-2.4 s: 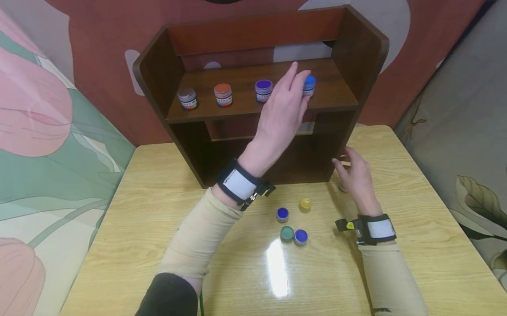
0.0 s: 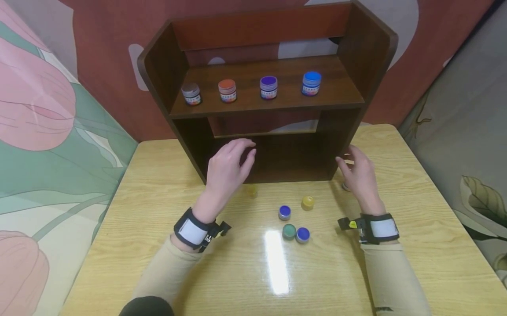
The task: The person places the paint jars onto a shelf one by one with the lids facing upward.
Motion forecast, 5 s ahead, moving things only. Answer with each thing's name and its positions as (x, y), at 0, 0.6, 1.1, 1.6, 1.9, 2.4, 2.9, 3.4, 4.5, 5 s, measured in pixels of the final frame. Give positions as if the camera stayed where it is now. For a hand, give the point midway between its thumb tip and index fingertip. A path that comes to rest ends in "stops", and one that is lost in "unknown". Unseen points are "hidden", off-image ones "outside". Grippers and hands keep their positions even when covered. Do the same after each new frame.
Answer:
left hand: (256, 147) (210, 147) (187, 146) (198, 150) (198, 153) stops
right hand: (342, 152) (341, 152) (342, 152) (342, 152) (341, 152) (341, 151) (341, 154) (351, 161) (347, 181) (345, 183)

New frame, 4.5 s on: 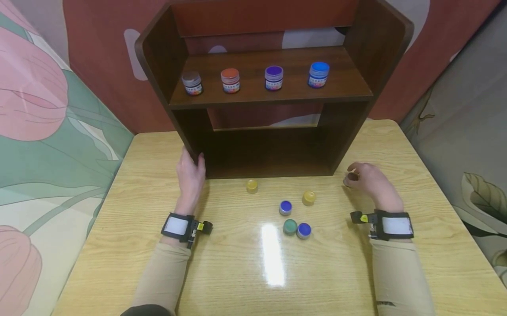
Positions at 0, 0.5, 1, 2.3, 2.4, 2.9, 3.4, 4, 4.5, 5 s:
brown paint jar: (350, 180) (351, 179) (351, 179) (354, 171) (354, 169) (350, 160) (352, 146) (355, 134) (356, 125) (361, 110)
right hand: (349, 177) (347, 179) (348, 179) (352, 171) (352, 169) (349, 160) (351, 147) (354, 135) (356, 127) (361, 112)

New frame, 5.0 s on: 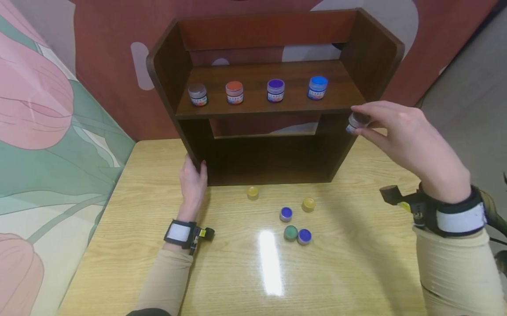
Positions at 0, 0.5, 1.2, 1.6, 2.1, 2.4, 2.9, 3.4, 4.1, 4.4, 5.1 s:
brown paint jar: (358, 122) (362, 103) (353, 92) (351, 90) stops
right hand: (358, 123) (361, 102) (351, 88) (352, 86) (349, 86) (347, 87) (350, 85) (350, 88) (355, 89) (357, 89) (358, 96)

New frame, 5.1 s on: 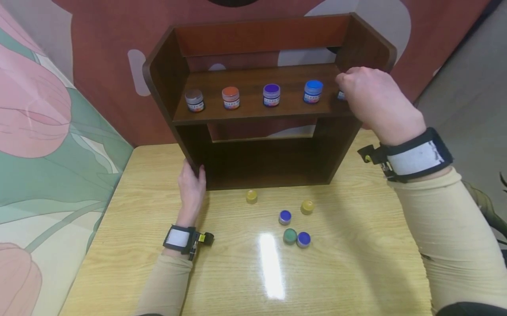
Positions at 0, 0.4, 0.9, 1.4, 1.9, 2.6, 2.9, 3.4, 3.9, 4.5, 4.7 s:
right hand: (352, 99) (347, 93) (337, 77) (336, 117) (325, 144) (308, 176) (306, 184) (306, 200) (305, 206) stops

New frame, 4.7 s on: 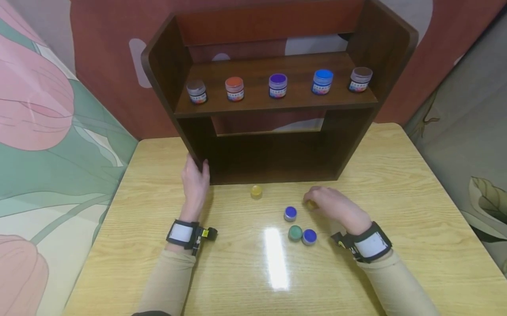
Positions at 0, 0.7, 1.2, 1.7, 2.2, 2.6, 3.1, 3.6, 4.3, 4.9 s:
yellow paint jar: (311, 204) (311, 199) (310, 195) stops
right hand: (311, 207) (311, 200) (310, 197) stops

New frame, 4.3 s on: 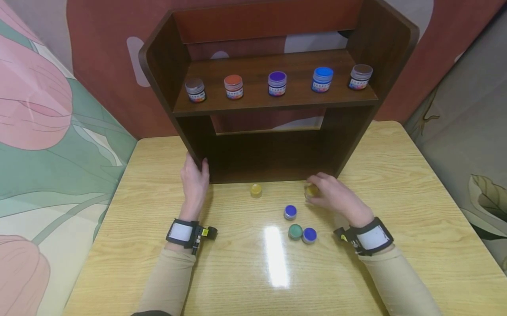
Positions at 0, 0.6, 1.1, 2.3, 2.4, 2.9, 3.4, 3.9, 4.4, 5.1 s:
yellow paint jar: (311, 191) (311, 191) (311, 191) (315, 188) (316, 187) (319, 179) (320, 171) (326, 158) (334, 139) (346, 99)
right hand: (309, 193) (309, 192) (311, 191) (313, 190) (314, 190) (316, 182) (319, 172) (325, 159) (333, 142) (347, 101)

